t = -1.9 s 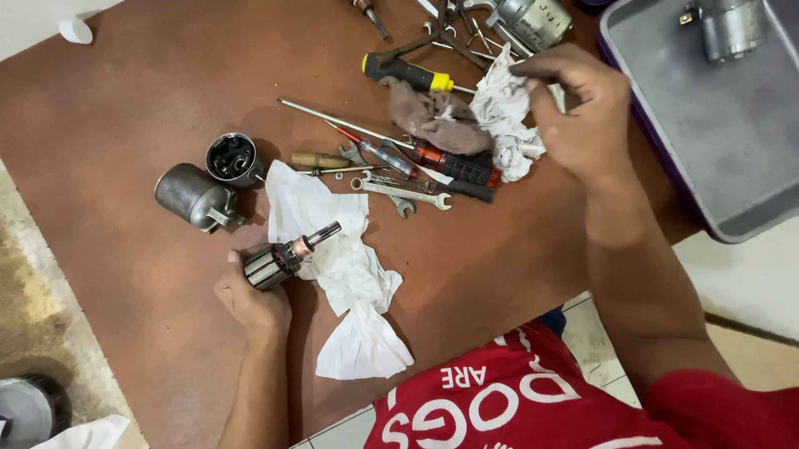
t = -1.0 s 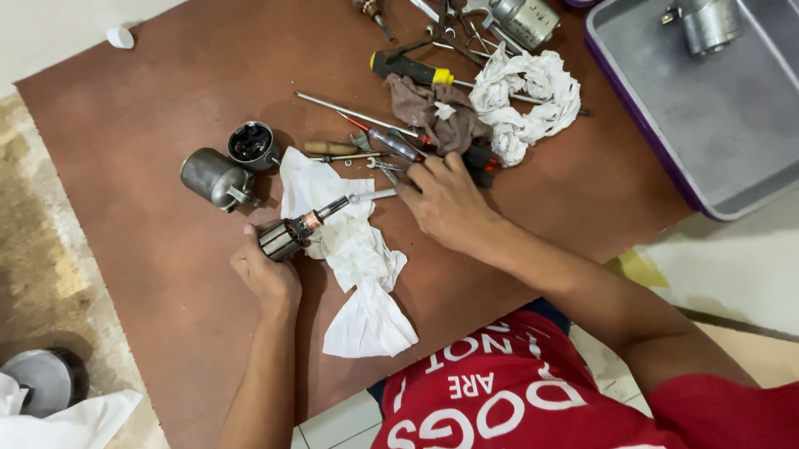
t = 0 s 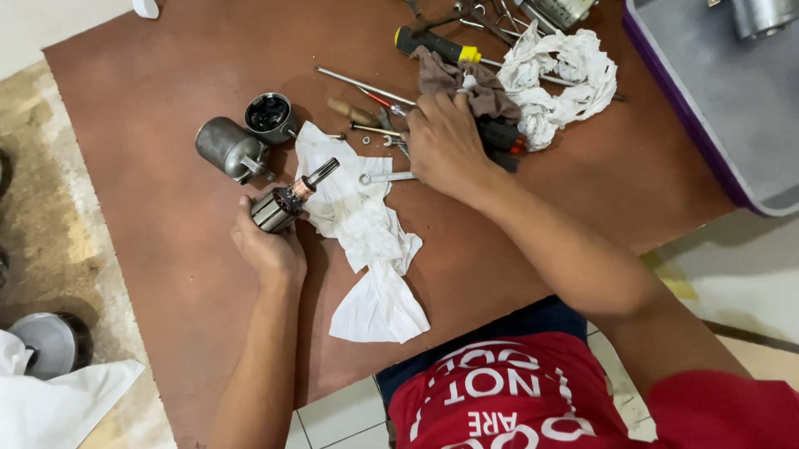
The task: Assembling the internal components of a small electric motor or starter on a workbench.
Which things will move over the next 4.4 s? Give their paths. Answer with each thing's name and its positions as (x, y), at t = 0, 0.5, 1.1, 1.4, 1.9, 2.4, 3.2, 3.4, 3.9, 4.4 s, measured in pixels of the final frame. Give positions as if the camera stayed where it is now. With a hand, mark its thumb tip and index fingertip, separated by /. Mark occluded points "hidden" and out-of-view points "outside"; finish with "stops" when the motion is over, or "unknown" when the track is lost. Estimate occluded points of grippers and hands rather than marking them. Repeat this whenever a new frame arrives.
motor armature with copper commutator: (288, 200) (273, 197) (261, 196) (260, 196) (263, 195) (264, 195) (268, 189) (272, 190) (304, 197) (329, 210)
long thin bolt: (377, 130) (355, 143) (333, 160) stops
folded black sandpaper: (503, 161) (503, 161) (503, 161) (503, 161) (503, 161) (503, 161) (459, 144) (454, 139) (378, 156) (387, 164)
left hand: (238, 188)/(254, 202) (226, 195)/(254, 206) (224, 202)/(247, 190) (222, 201)/(244, 190) (223, 200)/(243, 189) (222, 199)/(241, 189) (218, 194)/(243, 191) (223, 194)/(251, 189) (250, 179)/(283, 205) (290, 184)/(312, 223)
right hand: (404, 136)/(417, 129) (377, 144)/(398, 149) (429, 116)/(425, 108) (444, 100)/(434, 94) (453, 98)/(449, 85) (465, 99)/(461, 93) (479, 149)/(482, 142) (465, 142)/(472, 130) (386, 169)/(377, 144) (395, 174)/(379, 156)

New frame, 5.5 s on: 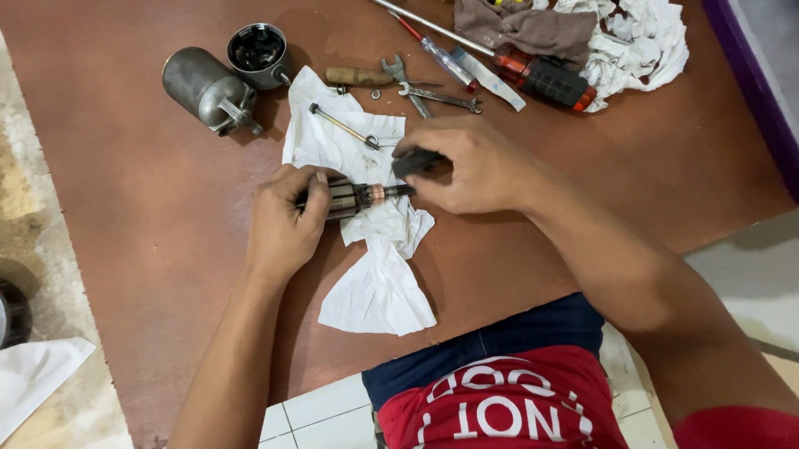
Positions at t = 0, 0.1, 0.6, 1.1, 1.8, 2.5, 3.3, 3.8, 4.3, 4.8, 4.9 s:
motor armature with copper commutator: (352, 197) (352, 198) (356, 218) (354, 231) (351, 235) (355, 208) (356, 215) (356, 215) (359, 216) (349, 207) (347, 207)
folded black sandpaper: (417, 162) (421, 181) (423, 184) (426, 213) (424, 219) (431, 188) (422, 204) (420, 203) (418, 210) (429, 193) (430, 193)
left hand: (317, 177)/(337, 182) (316, 178)/(335, 182) (319, 172)/(332, 187) (331, 179)/(335, 190) (333, 180)/(336, 188) (353, 207)/(352, 183) (368, 248)/(360, 204) (372, 247)/(364, 205) (373, 249)/(368, 206) (372, 241)/(362, 200) (369, 242)/(357, 199)
right hand: (412, 181)/(400, 157) (418, 207)/(403, 173) (408, 185)/(408, 178) (397, 204)/(405, 206) (392, 213)/(389, 207) (398, 194)/(401, 175) (391, 198)/(382, 192) (389, 210)/(385, 196) (387, 210)/(390, 196) (391, 196)/(370, 184) (389, 199)/(365, 171)

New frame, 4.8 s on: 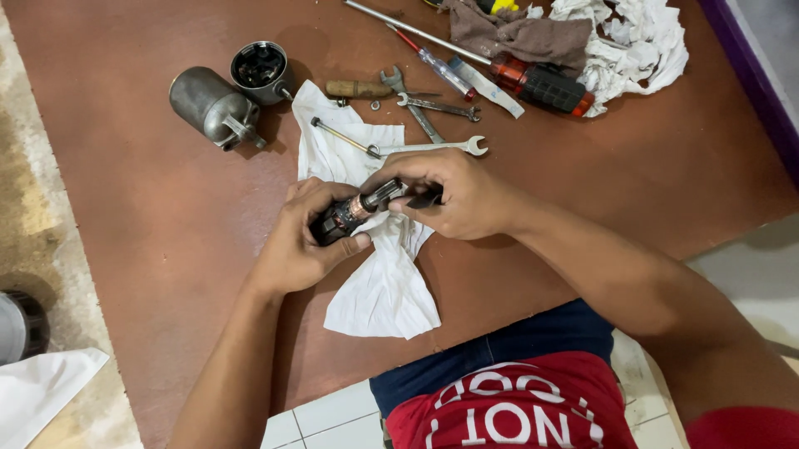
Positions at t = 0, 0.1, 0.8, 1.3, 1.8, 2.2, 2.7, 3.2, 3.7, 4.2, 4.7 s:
motor armature with copper commutator: (350, 213) (348, 213) (328, 194) (310, 197) (272, 195) (293, 200) (319, 222) (315, 219) (319, 209) (322, 209) (325, 212)
folded black sandpaper: (426, 197) (427, 197) (424, 202) (406, 229) (410, 229) (412, 224) (399, 246) (399, 238) (395, 248) (395, 246) (390, 254)
left hand: (373, 246)/(362, 206) (371, 247)/(358, 205) (358, 223)/(342, 192) (339, 205)/(326, 189) (245, 163)/(277, 173) (296, 177)/(310, 188) (353, 213)/(330, 208) (353, 207)/(333, 208) (256, 185)/(327, 191) (245, 196)/(332, 179) (246, 206)/(337, 175)
right hand: (388, 201)/(368, 190) (387, 204)/(362, 177) (384, 214)/(360, 159) (382, 221)/(381, 218) (381, 217)/(384, 216) (375, 228)/(376, 220) (368, 251)/(387, 253) (372, 248)/(394, 253) (363, 255)/(379, 254) (363, 254)/(375, 248) (360, 251)/(376, 243)

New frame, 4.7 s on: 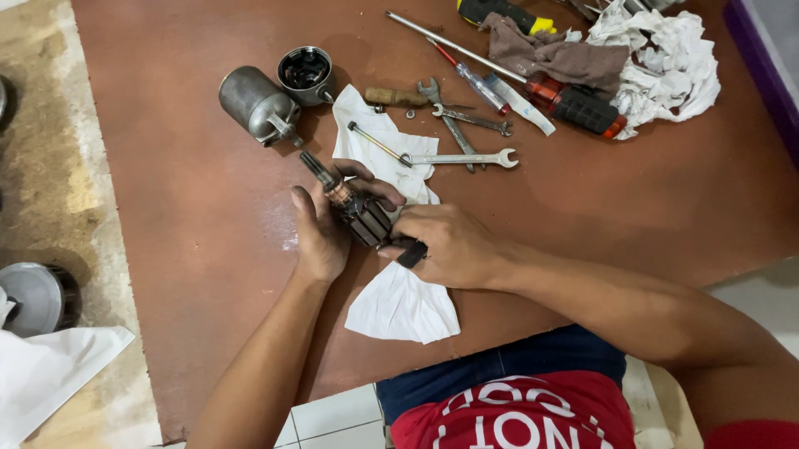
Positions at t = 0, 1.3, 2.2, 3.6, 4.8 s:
motor armature with copper commutator: (355, 208) (362, 223) (389, 228) (364, 203) (390, 193)
folded black sandpaper: (412, 254) (421, 196) (407, 211) (477, 100) (477, 108)
left hand: (285, 196)/(368, 175) (327, 222)/(385, 214) (434, 231)/(401, 224) (327, 171)/(364, 172) (381, 215)/(364, 129)
right hand: (384, 249)/(399, 243) (422, 187)/(405, 187) (423, 214)/(406, 201) (473, 104)/(465, 85) (390, 212)/(399, 155)

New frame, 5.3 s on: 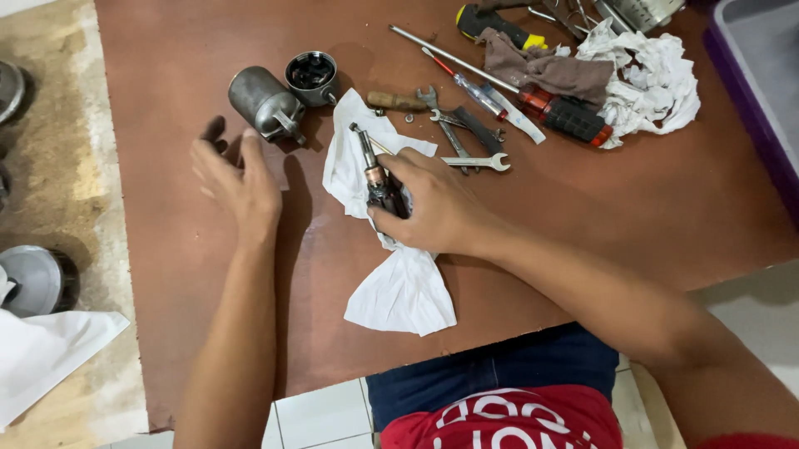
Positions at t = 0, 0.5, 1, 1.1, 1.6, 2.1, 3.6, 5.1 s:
motor armature with copper commutator: (381, 185) (362, 212) (349, 164) stops
cylindrical metal motor housing: (266, 104) (266, 104) (259, 89) (252, 98) (251, 142) (286, 172) (350, 211) (354, 195)
pale sandpaper strip: (514, 114) (514, 114) (514, 114) (514, 114) (514, 114) (514, 114) (514, 114) (446, 147)
left hand: (251, 135)/(223, 121) (231, 120)/(225, 117) (219, 118)/(210, 112) (214, 117)/(210, 107) (255, 127)/(229, 114) (328, 170)/(266, 136) (354, 224)/(367, 182) (383, 210)/(345, 159)
right hand: (372, 218)/(378, 165) (329, 171)/(344, 135) (280, 104)/(308, 122) (279, 110)/(306, 132) (294, 179)/(314, 168) (502, 106)/(513, 83) (533, 117)/(534, 119) (472, 148)/(456, 140)

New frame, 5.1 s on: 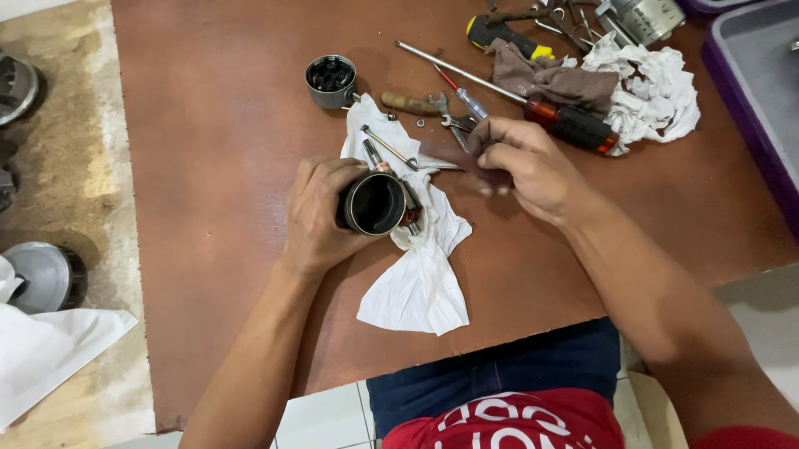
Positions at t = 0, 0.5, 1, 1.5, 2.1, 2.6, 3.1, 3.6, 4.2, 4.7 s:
cylindrical metal motor housing: (372, 203) (374, 204) (366, 205) (361, 203) (385, 216) (387, 209) (387, 210) (387, 210) (393, 207) (393, 207)
pale sandpaper strip: (459, 160) (389, 196) hidden hidden hidden hidden hidden hidden hidden hidden
left hand: (397, 219)/(364, 168) (402, 217)/(369, 168) (400, 218)/(373, 167) (402, 219)/(372, 167) (411, 229)/(392, 177) (415, 221)/(392, 171) (409, 216)/(394, 173) stops
right hand: (484, 161)/(469, 154) (413, 203)/(402, 196) (400, 198)/(393, 206) (393, 196)/(395, 207) (442, 236)/(460, 239) (414, 235)/(434, 227) (408, 236)/(445, 237) (439, 201)/(449, 223) (422, 230)/(455, 229) (442, 218)/(418, 234)

